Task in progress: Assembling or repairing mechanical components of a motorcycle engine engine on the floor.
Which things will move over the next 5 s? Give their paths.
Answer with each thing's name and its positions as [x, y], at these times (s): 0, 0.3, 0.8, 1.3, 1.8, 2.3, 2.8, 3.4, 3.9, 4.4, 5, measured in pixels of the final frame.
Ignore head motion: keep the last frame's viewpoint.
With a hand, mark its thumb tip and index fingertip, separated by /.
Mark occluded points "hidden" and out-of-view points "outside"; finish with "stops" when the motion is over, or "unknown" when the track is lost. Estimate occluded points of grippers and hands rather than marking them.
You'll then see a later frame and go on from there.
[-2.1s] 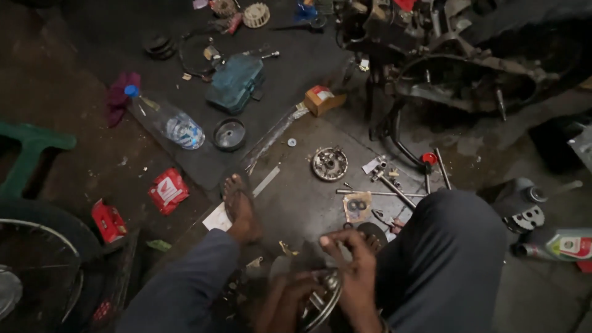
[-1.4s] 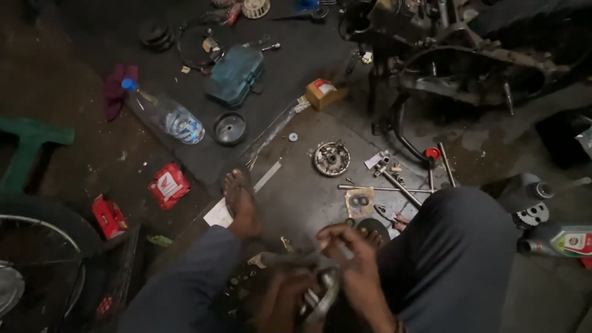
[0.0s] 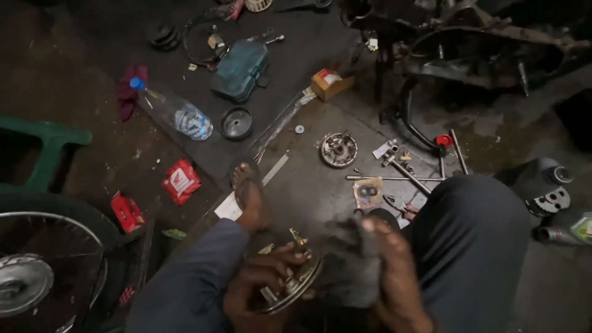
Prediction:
round metal plate: [290, 283] [285, 292] [338, 301] [328, 305] [317, 309] [280, 302] [294, 331] [319, 320] outside outside outside
grey cloth rag: [350, 264] [339, 257] [356, 254] [371, 251] [358, 253] [343, 255] [328, 332] [360, 323] outside outside [338, 317]
left hand: [228, 176]/[223, 171] [231, 175]/[227, 171] [236, 177]/[233, 170] [235, 174]/[234, 168] [255, 226]/[250, 216] [306, 298]/[274, 288] [323, 331]/[297, 310] [238, 189]/[233, 188] [238, 189]/[231, 190] outside [236, 184]/[228, 183]
right hand: [367, 231]/[351, 225] [309, 273]/[323, 272] [320, 247]/[317, 238] [350, 276]/[361, 263] [322, 276]/[305, 265] [339, 292]/[340, 268] [327, 331]/[329, 315] outside/[375, 325] outside outside outside

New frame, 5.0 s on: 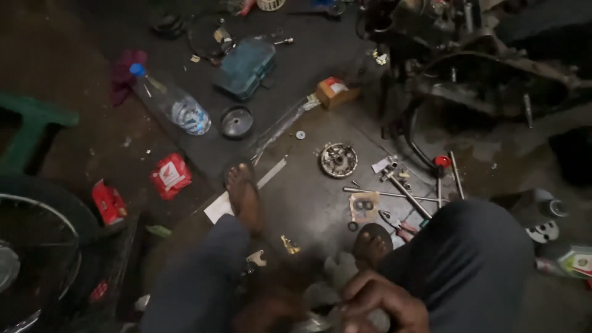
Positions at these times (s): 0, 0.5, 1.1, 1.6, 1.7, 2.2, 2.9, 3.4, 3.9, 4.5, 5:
round metal plate: [313, 324] [311, 328] [306, 332] [331, 331] [330, 327] [328, 312] [294, 295] [298, 293] [301, 292] [312, 303] [333, 299]
grey cloth rag: [338, 282] [349, 289] [347, 321] [343, 273] [343, 266] [363, 299] [345, 286] [348, 259] [406, 263] [337, 267] [359, 259]
left hand: [244, 165]/[236, 164] [244, 167]/[238, 165] [249, 166]/[240, 167] [248, 172]/[241, 167] [248, 170]/[242, 164] [248, 168]/[239, 163] [250, 165]/[243, 165] [246, 167]/[239, 167] [251, 165]/[243, 161] [250, 165]/[242, 165] [254, 167]/[248, 159]
right hand: [341, 323]/[341, 317] [375, 318]/[369, 308] outside/[342, 315] [348, 325]/[352, 317] [332, 331]/[336, 327] [386, 317]/[380, 301] [358, 292]/[360, 272] [331, 313]/[328, 297] [466, 276]/[464, 262] [351, 291]/[344, 280] [456, 316]/[447, 308]

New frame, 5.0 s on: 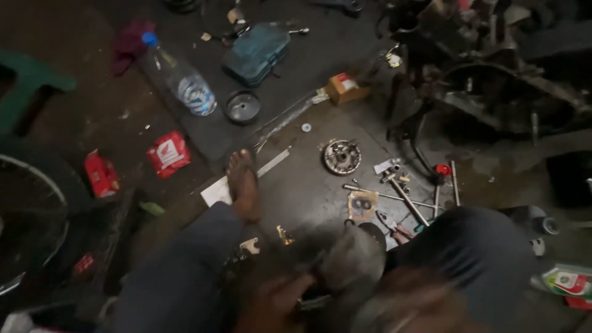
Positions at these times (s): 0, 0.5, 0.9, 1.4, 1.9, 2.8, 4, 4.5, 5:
round metal plate: [314, 300] [307, 299] [310, 300] [302, 284] [292, 274] [296, 284] [301, 281] [273, 280] [307, 313]
grey cloth rag: [353, 264] [345, 308] [343, 271] [342, 285] [338, 277] [328, 263] [357, 242] [369, 282] [323, 279]
left hand: [247, 160]/[242, 151] [309, 299]/[310, 280] [308, 319]/[310, 283] [298, 283]/[299, 271] [285, 282]/[289, 258] [263, 191]/[259, 179] [244, 157]/[238, 157] [285, 288]/[281, 262] [316, 316]/[308, 305]
right hand: [445, 327]/[437, 318] [332, 317]/[341, 279] [335, 302]/[341, 291] [339, 330]/[334, 327] [358, 295]/[351, 285] [346, 290]/[344, 273] [339, 307]/[324, 275] [388, 256]/[382, 253] [345, 302]/[344, 285]

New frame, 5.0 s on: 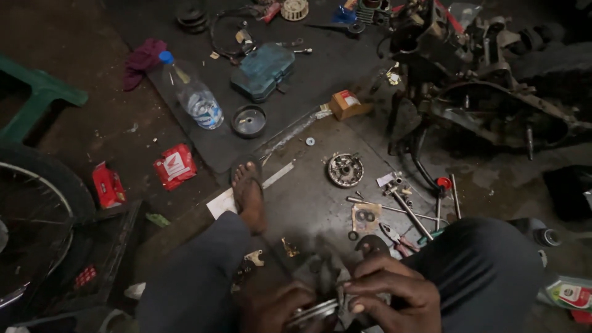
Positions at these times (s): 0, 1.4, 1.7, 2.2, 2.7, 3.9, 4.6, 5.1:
round metal plate: [313, 313] [303, 301] [326, 313] [313, 294] [318, 316] [289, 307] [267, 296] [284, 287]
grey cloth rag: [331, 277] [331, 299] [344, 285] [373, 290] hidden [324, 291] [319, 331] [324, 273]
left hand: [321, 316]/[313, 305] [319, 288]/[316, 284] [337, 305]/[327, 291] [324, 302]/[317, 285] [237, 169]/[233, 170] [250, 166]/[243, 158] stops
right hand: [352, 301]/[351, 285] [340, 280]/[346, 285] [342, 263]/[343, 263] [412, 275]/[408, 266] [316, 287]/[309, 285] [331, 292]/[338, 288] [320, 302]/[322, 298] [329, 270]/[328, 266]

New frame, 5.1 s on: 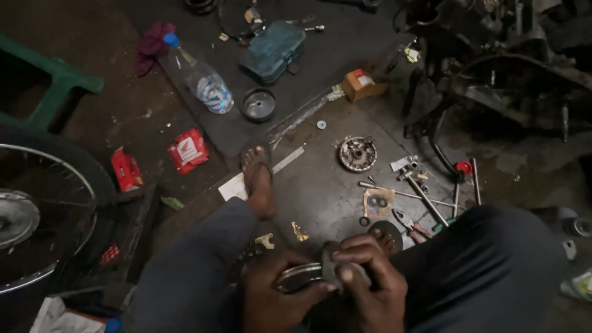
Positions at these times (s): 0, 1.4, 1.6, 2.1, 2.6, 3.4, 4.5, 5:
round metal plate: [302, 277] hidden [317, 318] [281, 263] [289, 270] [295, 304] [277, 297] [238, 272]
grey cloth rag: [337, 266] [330, 277] outside [458, 286] [395, 302] [320, 332] [304, 278] [530, 171]
left hand: [262, 159]/[256, 152] [257, 164]/[252, 152] [256, 163]/[248, 156] [244, 256]/[271, 249] [240, 267]/[275, 251] [249, 286]/[306, 243] [267, 228]/[265, 210] [183, 249]/[264, 181]
right hand: [342, 264]/[341, 260] outside [340, 321]/[344, 313] [397, 307]/[390, 296] [414, 298]/[413, 273] [317, 330]/[313, 301] [328, 303]/[320, 289] [572, 184]/[567, 149]

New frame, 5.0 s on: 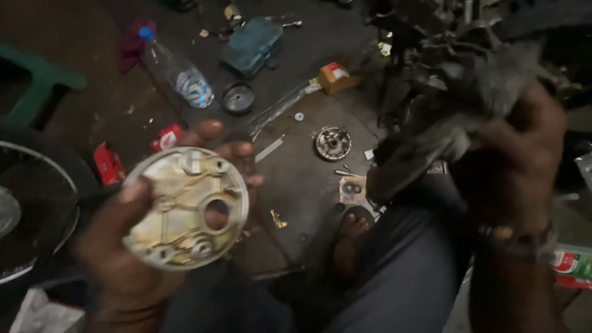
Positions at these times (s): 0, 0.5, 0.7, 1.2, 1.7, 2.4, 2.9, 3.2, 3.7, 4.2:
round metal plate: [185, 209] [234, 186] [269, 213] [299, 201] [308, 195] [309, 200] [306, 197] [305, 198] [306, 198] [307, 203]
grey cloth rag: [453, 120] [384, 191] [373, 202] [379, 200] stops
black rubber seal ring: [339, 207] [339, 207] [339, 207] [323, 193] [312, 178] [301, 180] [300, 176] [299, 177] [300, 177] [300, 182]
left hand: [128, 185]/[212, 137] [209, 153]/[245, 171] [270, 187]/[269, 195] [291, 201]/[289, 188] [289, 206]/[292, 190] [296, 206]/[294, 202] [301, 201]/[297, 198] [300, 203]/[295, 200] [301, 204]/[295, 199] [303, 212]/[294, 208]

